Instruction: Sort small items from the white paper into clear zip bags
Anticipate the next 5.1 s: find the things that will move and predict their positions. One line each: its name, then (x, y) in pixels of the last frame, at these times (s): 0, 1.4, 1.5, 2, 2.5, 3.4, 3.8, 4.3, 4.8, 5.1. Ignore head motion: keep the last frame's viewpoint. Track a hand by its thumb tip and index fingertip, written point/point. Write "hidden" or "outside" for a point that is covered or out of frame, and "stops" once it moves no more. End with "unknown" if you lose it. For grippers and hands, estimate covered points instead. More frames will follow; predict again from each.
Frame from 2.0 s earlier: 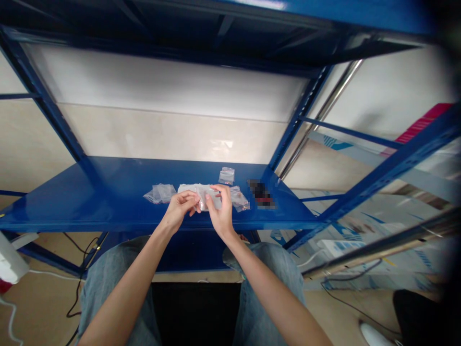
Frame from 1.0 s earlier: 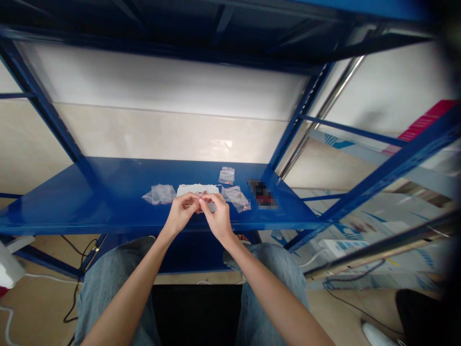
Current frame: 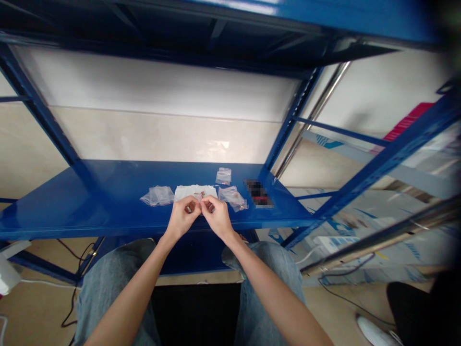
clear zip bag: (201, 200) (204, 197) (203, 197) (208, 199) (197, 192) (157, 182) (164, 191) (154, 193) stops
left hand: (202, 204)/(201, 208) (199, 197)/(199, 195) (199, 197)/(199, 199) (202, 199)/(202, 196) (195, 193)/(191, 181) (155, 183)/(145, 175) (164, 190)/(162, 176) (201, 209)/(202, 194) (202, 210)/(205, 197) (202, 210)/(206, 197)
right hand: (202, 202)/(199, 206) (211, 192)/(211, 192) (213, 192)/(212, 189) (224, 187)/(213, 191) (207, 191)/(202, 191) (216, 179)/(213, 175) (212, 177)/(210, 177) (208, 180)/(205, 179) stops

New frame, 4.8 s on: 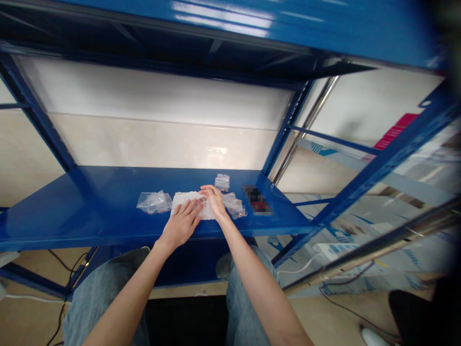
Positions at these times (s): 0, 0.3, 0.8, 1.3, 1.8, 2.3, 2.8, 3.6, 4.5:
clear zip bag: (233, 204) (233, 204) (227, 200) (227, 201) (226, 202) (225, 201) (224, 203) (197, 205) (203, 210)
left hand: (200, 218)/(203, 205) (199, 218)/(204, 204) (202, 221)/(210, 209) (198, 215)/(200, 217) (195, 204)/(196, 206) (194, 200)/(195, 201) (190, 206)/(191, 209) (194, 204)/(195, 211) (202, 213)/(204, 217)
right hand: (207, 186)/(202, 188) (208, 185)/(204, 185) (224, 198)/(222, 195) (231, 200)/(228, 198) (220, 201)/(223, 200) (219, 205)/(221, 199) (225, 202)/(223, 202) (194, 208)/(197, 212) (203, 211)/(205, 214)

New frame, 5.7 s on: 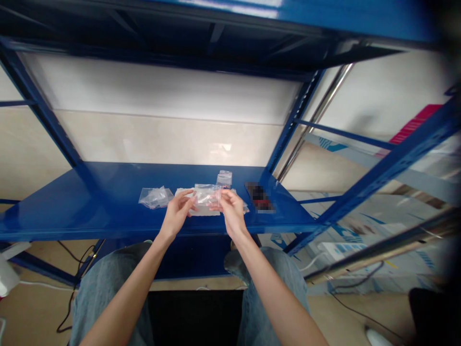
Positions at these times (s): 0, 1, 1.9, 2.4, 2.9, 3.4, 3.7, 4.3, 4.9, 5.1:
clear zip bag: (207, 196) (209, 200) (163, 187) (165, 193) (159, 196) stops
clear zip bag: (235, 201) (235, 201) (235, 201) (235, 201) (235, 201) (235, 201) (233, 201) (230, 201) (225, 185) (211, 194)
left hand: (196, 197)/(195, 192) (207, 206)/(206, 195) (163, 187)/(154, 181) (163, 192)/(162, 183) (206, 220)/(211, 204) (206, 219)/(211, 204) (206, 219)/(211, 204) (199, 214)/(207, 202) (203, 209)/(210, 200) (202, 202)/(197, 189)
right hand: (216, 194)/(217, 193) (226, 202)/(223, 202) (231, 191)/(228, 188) (220, 178)/(219, 181) (211, 183)/(208, 184) (215, 179)/(208, 180) (218, 195)/(216, 190) (233, 201)/(230, 201) (237, 182)/(237, 183) (217, 190)/(216, 192)

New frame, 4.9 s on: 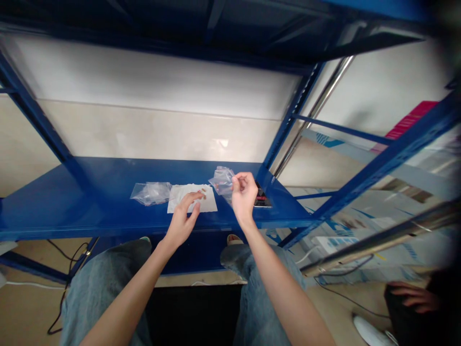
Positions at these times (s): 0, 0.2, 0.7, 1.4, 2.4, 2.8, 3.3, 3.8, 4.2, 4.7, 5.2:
clear zip bag: (222, 181) (208, 190) (203, 198) (203, 204) (205, 203) (204, 196) (201, 198) (204, 198) (209, 198) (198, 192) (152, 188)
left hand: (200, 205)/(207, 196) (198, 198)/(193, 185) (197, 200)/(196, 203) (202, 206)/(204, 206) (195, 206)/(196, 213) (194, 196)/(196, 194) (193, 199)/(192, 199) (205, 203)/(200, 186) (210, 207)/(206, 188) (193, 195)/(195, 197) (152, 185)/(148, 186)
right hand: (234, 177)/(234, 179) (214, 185)/(213, 187) (205, 195)/(205, 196) (204, 204)/(201, 206) (212, 203)/(212, 200) (215, 192)/(216, 187) (221, 187)/(216, 185) (217, 196)/(212, 197) (220, 201)/(215, 198) (217, 199)/(212, 199) (231, 181)/(232, 189)

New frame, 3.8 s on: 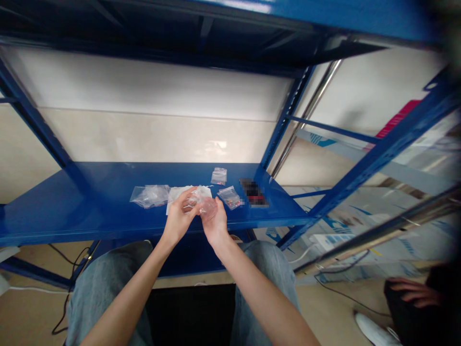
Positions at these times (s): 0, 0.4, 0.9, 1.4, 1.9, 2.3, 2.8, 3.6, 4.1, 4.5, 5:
clear zip bag: (202, 199) (206, 199) (196, 193) (151, 190) (141, 186) stops
clear zip bag: (230, 197) (230, 197) (230, 197) (230, 197) (230, 197) (230, 197) (230, 197) (226, 194) (218, 187) (195, 201) (195, 203)
left hand: (202, 204)/(197, 188) (207, 207)/(203, 189) (191, 196)/(193, 198) (151, 188)/(147, 189) (188, 203)/(195, 201) (207, 219)/(210, 203) (208, 220)/(210, 206) (207, 220)/(210, 205) (201, 207)/(207, 200) (193, 199)/(195, 204) (197, 201)/(196, 208)
right hand: (215, 197)/(209, 198) (218, 202)/(213, 199) (215, 200)/(210, 200) (228, 182)/(230, 189) (210, 173)/(210, 177) (209, 174)/(205, 181) (209, 174)/(202, 181) (227, 196)/(228, 192) (218, 186)/(215, 187) (200, 201)/(194, 202) (198, 201)/(196, 203)

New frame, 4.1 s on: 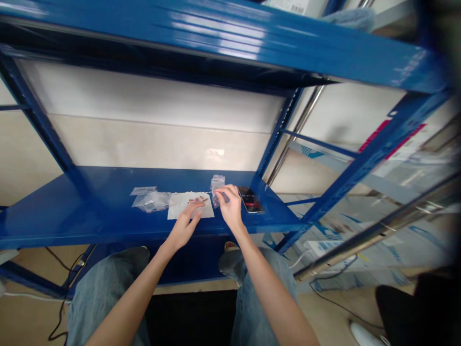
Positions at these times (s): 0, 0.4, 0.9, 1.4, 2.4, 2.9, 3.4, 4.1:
clear zip bag: (218, 193) (197, 205) (197, 207) (198, 208) (196, 207) (202, 205) (189, 202) (200, 196)
left hand: (201, 212)/(207, 205) (194, 204)/(195, 209) (198, 206)/(197, 213) (198, 207)/(199, 214) (194, 212)/(193, 218) (190, 211)/(190, 216) (180, 194)/(178, 201) (175, 194)/(178, 200)
right hand: (218, 192)/(214, 193) (200, 206)/(196, 207) (199, 206)/(196, 208) (199, 203)/(197, 206) (200, 210)/(200, 213) (205, 210)/(203, 197) (201, 201)/(198, 200) (206, 200)/(207, 198)

